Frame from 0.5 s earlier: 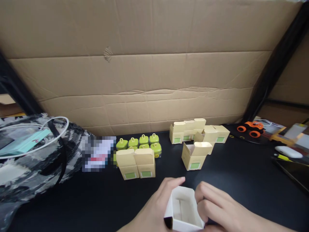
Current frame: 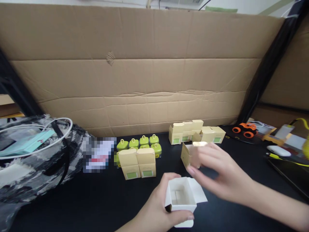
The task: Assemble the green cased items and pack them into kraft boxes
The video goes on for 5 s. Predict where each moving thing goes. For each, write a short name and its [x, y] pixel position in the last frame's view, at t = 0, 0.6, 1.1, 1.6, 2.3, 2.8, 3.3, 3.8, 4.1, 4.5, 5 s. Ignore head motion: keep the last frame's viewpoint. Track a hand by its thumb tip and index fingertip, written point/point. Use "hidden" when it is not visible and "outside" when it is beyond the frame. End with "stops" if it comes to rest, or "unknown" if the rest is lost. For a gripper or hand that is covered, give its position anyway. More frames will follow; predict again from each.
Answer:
kraft box with green label: [182, 198] [182, 200] [183, 200] [183, 201] [184, 196] [184, 195] [186, 195] [185, 195] [185, 196] [186, 194] [235, 172]
green cased item with loop: [156, 150] [158, 151] [169, 140] [184, 188] [183, 192] [183, 191] hidden hidden hidden hidden hidden
left hand: [193, 221]/[181, 182] [194, 226]/[181, 181] [192, 223]/[177, 174] [192, 223]/[175, 171] [158, 186]/[156, 183] [167, 187]/[173, 179] [178, 198]/[179, 182] [180, 206]/[178, 177] [180, 207]/[178, 179] [179, 206]/[178, 185] [182, 203]/[181, 184]
right hand: [188, 168]/[195, 174] [157, 152]/[155, 146] [173, 146]/[169, 137] [194, 201]/[187, 188] [208, 203]/[201, 186] [202, 207]/[195, 199] [196, 187]/[186, 179] [189, 181]/[180, 179] [188, 183]/[179, 179] [188, 221]/[174, 172] [240, 173]/[226, 160]

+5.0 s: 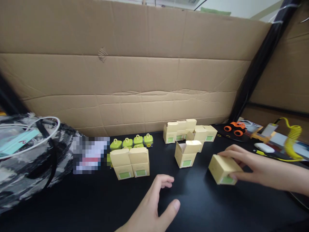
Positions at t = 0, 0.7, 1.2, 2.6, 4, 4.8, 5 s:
kraft box with green label: [224, 169] [213, 141] stops
kraft box with green label: [186, 154] [184, 157] [177, 192] [164, 188] [171, 190] [171, 182] [171, 182]
green cased item with loop: [148, 140] [148, 140] [148, 140] [148, 140] [170, 183] [168, 178] hidden
left hand: [174, 201]/[174, 182] [171, 206]/[179, 194] [164, 202]/[175, 188] [177, 203]/[166, 178] [180, 207]/[167, 171] [157, 180]/[156, 171] [160, 179]/[167, 179]
right hand: [229, 170]/[217, 158] [190, 158]/[186, 148] [191, 204]/[189, 197] [190, 196]/[183, 204] [173, 197]/[165, 181] [181, 181]/[176, 169] outside/[169, 183]

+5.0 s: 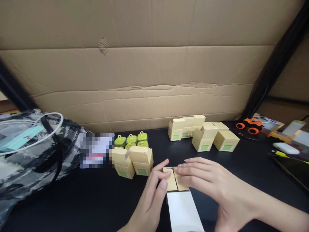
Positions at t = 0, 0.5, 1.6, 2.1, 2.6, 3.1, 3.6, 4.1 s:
kraft box with green label: [177, 186] [179, 187] [180, 156] [182, 146] stops
kraft box with green label: [204, 139] [204, 139] [204, 139] [203, 138] [187, 192] [179, 191] [182, 192] [169, 194]
left hand: [164, 180]/[172, 180] [176, 194]/[165, 165] [172, 187]/[164, 166] [173, 196]/[176, 179] [171, 191]/[168, 164] [173, 194]/[169, 200] [179, 205]/[170, 165] [188, 220]/[169, 176]
right hand: outside/[175, 186] [179, 163]/[173, 174] [184, 157]/[180, 147] [206, 139]/[204, 126] [205, 208]/[195, 201] outside/[189, 203] [191, 207]/[183, 194] [194, 212]/[187, 198]

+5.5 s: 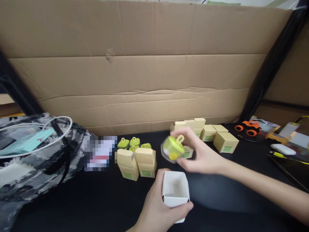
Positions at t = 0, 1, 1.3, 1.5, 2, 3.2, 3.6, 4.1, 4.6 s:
kraft box with green label: [175, 193] [182, 191] [182, 190] [182, 186] [182, 187] [182, 190] [216, 174] [205, 144] [205, 144]
kraft box with green label: [146, 162] [146, 162] [146, 162] [146, 162] [146, 162] [146, 162] [146, 162] [146, 162] [156, 171]
green cased item with loop: [173, 148] [180, 185] [181, 184] [182, 182] hidden hidden hidden hidden hidden
left hand: [189, 205]/[176, 178] [189, 217]/[164, 172] [183, 197]/[165, 176] [170, 193]/[171, 180] [174, 184]/[175, 175] [171, 181]/[172, 172] [176, 185]/[178, 175] [183, 199]/[188, 198] [184, 213]/[189, 225]
right hand: [177, 159]/[171, 137] [204, 200]/[178, 174] [203, 187]/[204, 177] [203, 217]/[192, 183] [214, 203]/[187, 196] [185, 212]/[172, 173] [223, 177]/[212, 166] [194, 145]/[191, 129] [160, 180]/[156, 166]

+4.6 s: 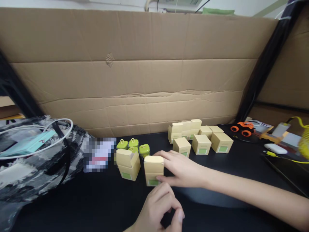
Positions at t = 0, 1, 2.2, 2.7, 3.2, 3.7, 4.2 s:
kraft box with green label: [154, 171] [175, 187] [172, 188] [173, 189] [173, 189] [173, 187] [174, 187]
green cased item with loop: [144, 151] [144, 151] [144, 152] [168, 177] [170, 181] [167, 180] hidden
left hand: [180, 209]/[185, 220] [172, 177]/[166, 159] [181, 200]/[169, 177] [184, 200]/[170, 176] [185, 205]/[159, 169] [156, 171]/[163, 161] [163, 171]/[169, 162]
right hand: [157, 179]/[154, 166] [182, 200]/[187, 178] [145, 161]/[144, 148] [179, 187]/[172, 170] [180, 191]/[172, 176] outside/[173, 187] [180, 178]/[170, 168]

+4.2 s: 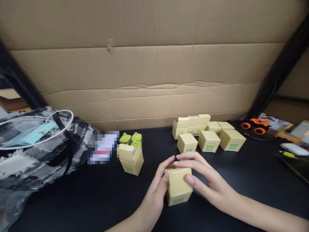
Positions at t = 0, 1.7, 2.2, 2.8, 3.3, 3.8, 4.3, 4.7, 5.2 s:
kraft box with green label: [179, 186] [180, 185] [182, 186] [184, 187] [185, 187] [183, 185] [176, 180] [164, 143] [166, 132]
left hand: [167, 168]/[173, 158] [187, 193]/[179, 173] [187, 193]/[178, 173] [187, 191]/[178, 172] [187, 189]/[178, 171] [179, 188]/[178, 168] [175, 176]/[160, 159] [174, 183]/[170, 167] [193, 229]/[205, 231]

